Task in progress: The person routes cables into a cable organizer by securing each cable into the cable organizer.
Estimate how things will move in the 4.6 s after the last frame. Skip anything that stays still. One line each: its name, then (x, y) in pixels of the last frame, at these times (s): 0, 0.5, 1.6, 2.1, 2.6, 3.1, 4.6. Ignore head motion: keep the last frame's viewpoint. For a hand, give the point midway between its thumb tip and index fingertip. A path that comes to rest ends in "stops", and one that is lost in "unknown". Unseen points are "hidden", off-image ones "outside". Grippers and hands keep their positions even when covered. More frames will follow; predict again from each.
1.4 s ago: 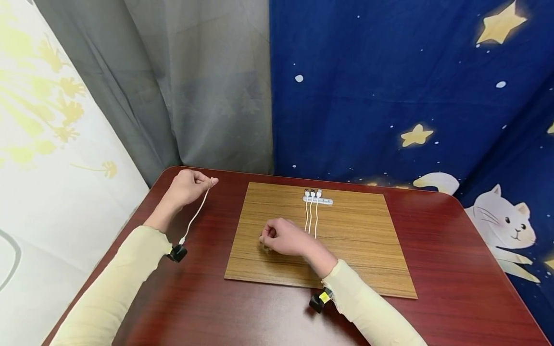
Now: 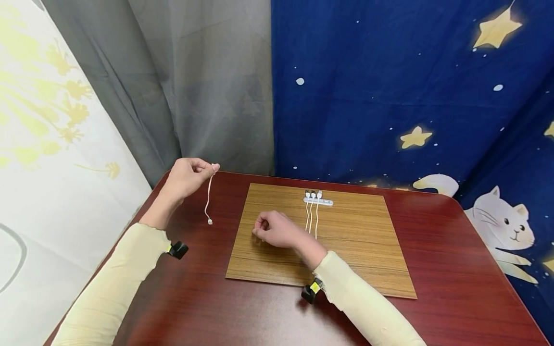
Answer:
short white USB cable: (209, 197) (212, 196) (219, 195) (220, 196) (222, 197) (223, 200) (238, 201)
left hand: (210, 170) (214, 168) (221, 168) (220, 168) (222, 167) (221, 166) (232, 165)
right hand: (250, 233) (245, 232) (232, 224) (218, 220) (215, 229) (217, 238) (237, 239)

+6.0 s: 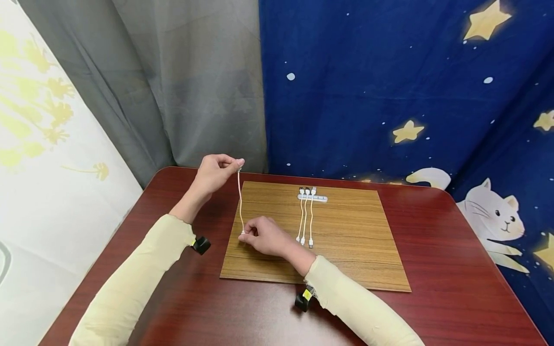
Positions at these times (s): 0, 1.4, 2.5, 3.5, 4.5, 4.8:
short white USB cable: (241, 201) (251, 202) (258, 203) (265, 203) stops
left hand: (236, 165) (247, 166) (256, 168) (261, 167) (265, 168) (266, 168)
right hand: (238, 240) (247, 241) (254, 242) (260, 242) stops

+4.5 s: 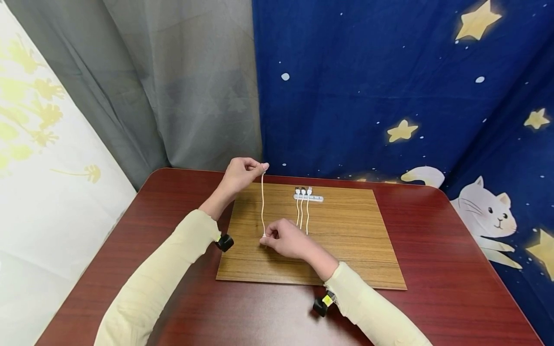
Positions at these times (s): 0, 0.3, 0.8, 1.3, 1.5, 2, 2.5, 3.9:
short white USB cable: (263, 205) (264, 204) (267, 205) (269, 207) (271, 207) (275, 207) (281, 206) (293, 206)
left hand: (261, 169) (262, 168) (266, 171) (269, 172) (271, 172) (275, 172) (281, 172) (293, 171)
right hand: (259, 244) (259, 244) (262, 245) (266, 247) (267, 246) (269, 247) (275, 247) (287, 245)

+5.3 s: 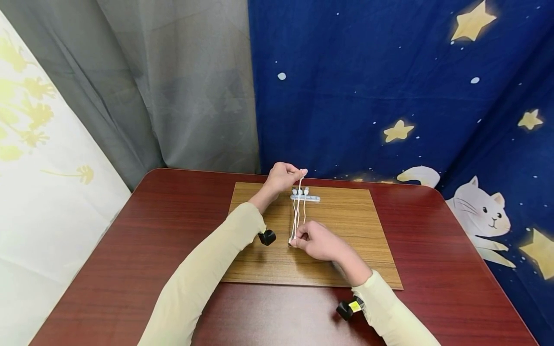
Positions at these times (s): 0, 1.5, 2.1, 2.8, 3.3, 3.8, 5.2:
short white USB cable: (298, 208) (304, 211) (307, 212) (308, 214) (309, 215) stops
left hand: (299, 175) (304, 179) (305, 181) (307, 184) (307, 187) stops
right hand: (290, 246) (301, 247) (304, 246) (307, 247) stops

